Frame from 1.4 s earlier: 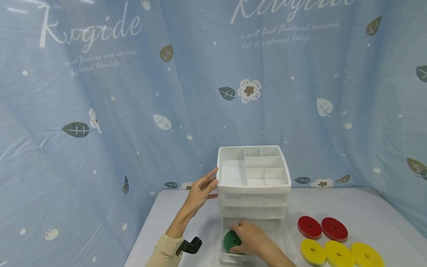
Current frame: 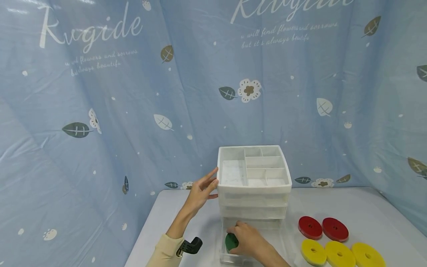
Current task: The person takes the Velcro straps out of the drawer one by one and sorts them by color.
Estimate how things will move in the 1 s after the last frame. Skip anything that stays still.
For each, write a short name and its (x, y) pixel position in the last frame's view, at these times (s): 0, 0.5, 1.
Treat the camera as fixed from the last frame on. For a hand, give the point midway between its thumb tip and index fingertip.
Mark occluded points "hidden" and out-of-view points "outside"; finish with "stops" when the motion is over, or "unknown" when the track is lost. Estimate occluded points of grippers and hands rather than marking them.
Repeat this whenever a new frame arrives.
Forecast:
green Velcro strap roll: (233, 241) (238, 239) (246, 237)
right hand: (227, 247) (232, 243) (239, 241)

